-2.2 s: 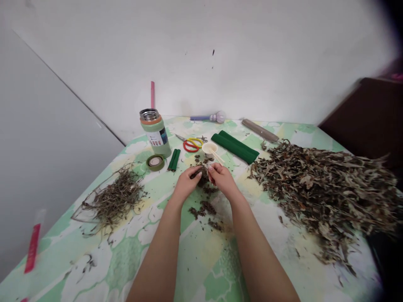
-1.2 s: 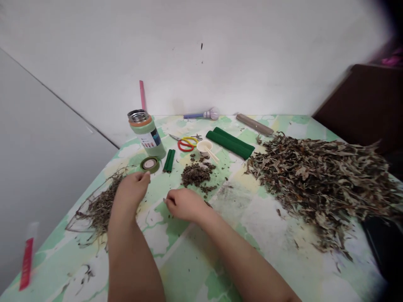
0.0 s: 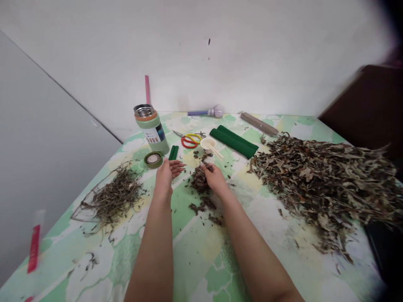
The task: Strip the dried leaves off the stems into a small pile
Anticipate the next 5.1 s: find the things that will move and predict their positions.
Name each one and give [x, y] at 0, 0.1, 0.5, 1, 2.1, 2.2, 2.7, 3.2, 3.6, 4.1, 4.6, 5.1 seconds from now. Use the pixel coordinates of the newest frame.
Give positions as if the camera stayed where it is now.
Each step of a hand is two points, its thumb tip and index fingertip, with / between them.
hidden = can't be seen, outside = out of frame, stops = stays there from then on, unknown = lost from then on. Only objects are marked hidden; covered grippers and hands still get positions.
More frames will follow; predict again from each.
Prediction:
left hand: [167, 155]/[180, 162] [164, 156]/[178, 161] [163, 156]/[177, 161] [163, 157]/[176, 161] [164, 156]/[176, 162] [165, 156]/[178, 162] [202, 169]/[202, 164] [201, 170]/[198, 166] [202, 166]/[203, 163] [194, 167]/[190, 167] [201, 174]/[196, 171] [197, 166]/[196, 174]
right hand: [201, 163]/[201, 170] [199, 166]/[201, 169] [206, 161]/[210, 177] [186, 193]/[186, 175] [205, 166]/[201, 161] [206, 165]/[203, 162] [201, 170]/[200, 153] [201, 174]/[198, 164] [198, 173]/[196, 156] [205, 169]/[206, 176] [200, 175]/[194, 168] [200, 172]/[196, 168]

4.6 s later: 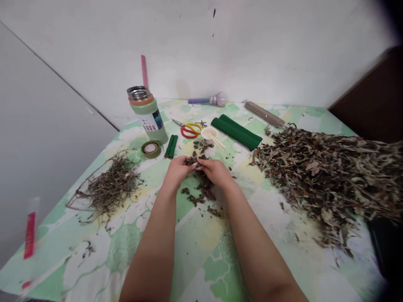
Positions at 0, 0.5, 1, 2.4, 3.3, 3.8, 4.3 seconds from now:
left hand: [200, 165]/[195, 162] [196, 157]/[195, 165] [201, 153]/[200, 160] [201, 154]/[203, 160] [195, 158]/[193, 166] [193, 160]/[191, 153] [199, 165]/[197, 157]
right hand: [200, 167]/[194, 159] [200, 163]/[195, 159] [197, 163]/[194, 147] [208, 151]/[204, 161] [206, 162]/[205, 159] [206, 160]/[201, 159] [203, 159]/[202, 161]

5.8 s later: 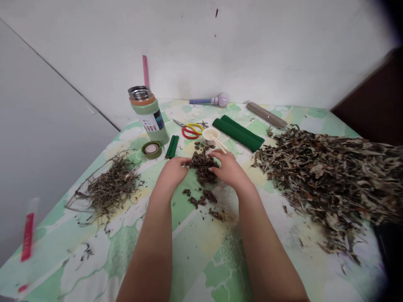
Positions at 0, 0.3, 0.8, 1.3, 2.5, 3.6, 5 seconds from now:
left hand: [188, 167]/[193, 161] [201, 161]/[199, 151] [180, 150]/[183, 157] [189, 182]/[187, 187] [205, 160]/[201, 164] [201, 154]/[199, 163] [205, 153]/[199, 163]
right hand: [211, 168]/[207, 157] [209, 177]/[206, 176] [204, 202]/[198, 204] [200, 193]/[199, 181] unknown

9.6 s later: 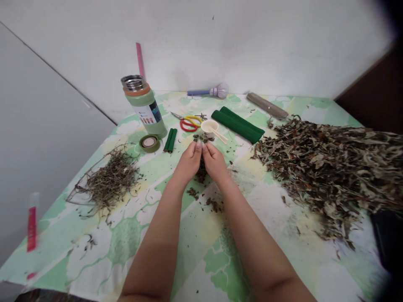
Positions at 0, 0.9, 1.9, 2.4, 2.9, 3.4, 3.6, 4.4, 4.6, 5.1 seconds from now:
left hand: [201, 143]/[200, 153] [195, 140]/[195, 154] [201, 149]/[199, 153] [198, 144]/[201, 145] [196, 147]/[199, 146] [195, 154]/[195, 150] [194, 157]/[196, 149] [197, 144]/[200, 137] [199, 145]/[202, 137] [194, 147]/[193, 156]
right hand: [202, 145]/[205, 156] [208, 140]/[206, 155] [199, 150]/[202, 161] [210, 141]/[209, 154] [204, 147]/[203, 150] [196, 154]/[207, 164] [196, 156]/[202, 162] [197, 150]/[199, 158] [201, 146]/[202, 154] [202, 150]/[197, 147]

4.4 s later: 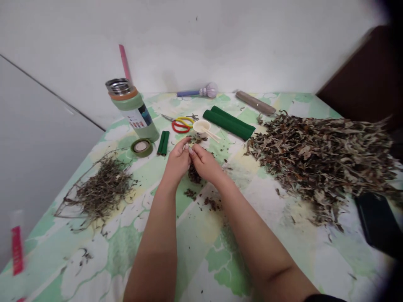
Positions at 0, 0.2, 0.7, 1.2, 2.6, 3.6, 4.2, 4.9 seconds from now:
small clump of crumbled dried leaves: [194, 169] [194, 167] [195, 165] [202, 156] [195, 158] stops
left hand: [190, 145]/[193, 138] [192, 145]/[195, 137] [187, 149]/[187, 157] [175, 138]/[188, 143] [184, 243]/[173, 219] [158, 243]/[149, 228] [132, 259]/[130, 246] [134, 259]/[135, 247]
right hand: [190, 151]/[194, 159] [194, 147]/[196, 155] [195, 151]/[190, 148] [180, 160]/[171, 146] [193, 166]/[187, 166] [170, 169]/[167, 172] [169, 264]/[163, 254] [185, 210]/[174, 206]

